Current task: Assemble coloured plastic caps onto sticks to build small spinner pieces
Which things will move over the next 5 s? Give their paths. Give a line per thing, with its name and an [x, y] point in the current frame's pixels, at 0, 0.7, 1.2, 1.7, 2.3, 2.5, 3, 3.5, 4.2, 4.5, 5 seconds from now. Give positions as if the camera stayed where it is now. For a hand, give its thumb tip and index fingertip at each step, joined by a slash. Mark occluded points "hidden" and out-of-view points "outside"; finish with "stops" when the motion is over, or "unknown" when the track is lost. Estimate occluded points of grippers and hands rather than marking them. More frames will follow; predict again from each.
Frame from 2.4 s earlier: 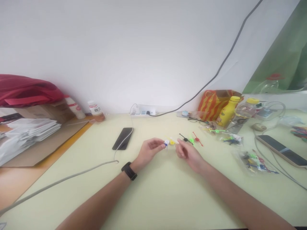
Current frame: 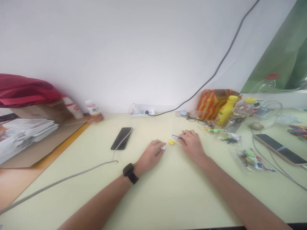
white arrow stick: [176, 141] [176, 138] [175, 141] [167, 146] [166, 147] [166, 148] [165, 146] [164, 148] [166, 148] [167, 148] [168, 150]
right hand: [181, 139]/[179, 140] [179, 140]/[177, 143] [174, 141]/[174, 142] [170, 144]/[169, 144] [170, 148]/[169, 149] [171, 148]/[169, 151] [171, 149]/[168, 151] [169, 147]/[170, 146] [176, 142]/[172, 139] [175, 143]/[171, 139] [170, 147]/[172, 148]

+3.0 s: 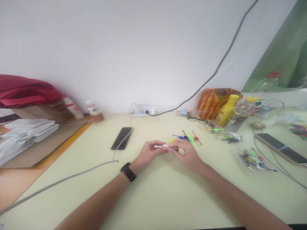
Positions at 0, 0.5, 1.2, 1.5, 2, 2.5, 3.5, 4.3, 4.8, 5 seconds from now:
right hand: [171, 149]/[168, 151] [170, 147]/[170, 146] [176, 142]/[172, 138] [176, 143]/[171, 139] [170, 147]/[173, 148] [176, 143]/[174, 132] [173, 145]/[171, 137] [170, 148]/[172, 146] [176, 142]/[177, 157] [172, 144]/[178, 152]

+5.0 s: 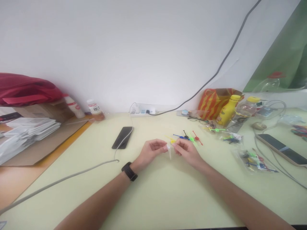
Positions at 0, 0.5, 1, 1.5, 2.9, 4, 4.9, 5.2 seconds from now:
white round cap: [168, 146] [169, 146] [183, 141] hidden [188, 142] stops
white arrow stick: [170, 149] [169, 150] [183, 142] hidden [189, 142] stops
yellow spinner: [173, 141] [173, 141] [173, 141] [173, 141] [166, 147] [167, 150] stops
left hand: [168, 149]/[167, 146] [168, 150]/[168, 147] [172, 158]/[173, 143] [174, 162]/[177, 145] [169, 150]/[168, 145] [170, 154]/[171, 152] [167, 148]/[167, 146] [167, 148]/[167, 147]
right hand: [173, 144]/[178, 152] [170, 148]/[171, 146] [181, 145]/[179, 141] [179, 145]/[176, 145] [173, 148]/[173, 151] [172, 145]/[172, 145] [177, 144]/[174, 147] [174, 148]/[172, 151]

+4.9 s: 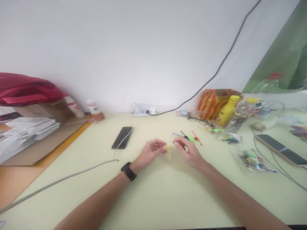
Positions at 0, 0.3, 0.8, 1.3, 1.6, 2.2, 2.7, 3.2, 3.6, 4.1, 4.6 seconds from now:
right hand: [176, 143]/[173, 147] [174, 148]/[171, 151] [170, 148]/[172, 147] [174, 144]/[171, 139] [175, 144]/[178, 157] [170, 148]/[171, 148] [175, 142]/[172, 148] [174, 143]/[173, 133] [174, 142]/[180, 153] [169, 148]/[171, 146] [174, 144]/[178, 158]

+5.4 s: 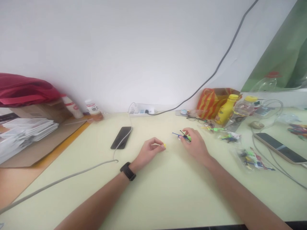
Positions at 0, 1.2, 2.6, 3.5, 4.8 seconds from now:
blue spinner: [179, 136] [161, 151] [163, 154] [162, 156] [162, 156]
white round cap: hidden [174, 154] [177, 170] stops
white arrow stick: hidden [174, 154] [179, 172] stops
yellow spinner: [165, 146] hidden [159, 154] [157, 156] [157, 156]
black spinner: [185, 137] [168, 153] [165, 163] stops
green spinner: [189, 137] [171, 150] [173, 161] stops
red spinner: hidden [172, 145] [169, 156] stops
clear plastic bag: hidden hidden hidden [163, 122] [164, 140]
left hand: [165, 146]/[163, 146] [169, 157]/[170, 144] [168, 159]/[169, 143] [164, 144]/[163, 142] [157, 137]/[158, 138]
right hand: [182, 137]/[182, 133] [170, 158]/[167, 139] unknown

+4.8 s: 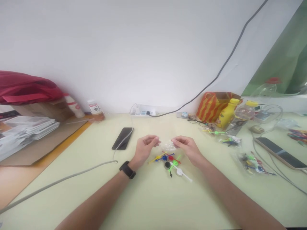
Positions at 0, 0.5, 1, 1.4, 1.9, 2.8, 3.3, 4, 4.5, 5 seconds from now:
clear plastic bag: [166, 142] [166, 142] [171, 138] [172, 140] [170, 148] [173, 149] [175, 147] [179, 138] [168, 148] [166, 151]
left hand: [160, 139]/[160, 140] [161, 140]/[160, 140] [161, 142]/[161, 142] [160, 142]/[163, 141] [148, 134]/[151, 126] [154, 137]/[159, 132] [157, 139]/[160, 133] [152, 137]/[158, 131] [169, 165]/[165, 132] [170, 172]/[172, 139]
right hand: [173, 141]/[172, 142] [171, 144]/[172, 144] [183, 139]/[182, 134] [175, 146]/[171, 142] [167, 159]/[161, 143] [167, 163]/[163, 141] [168, 162]/[168, 136] [194, 133]/[174, 128] [187, 137]/[163, 139] [179, 138]/[162, 146]

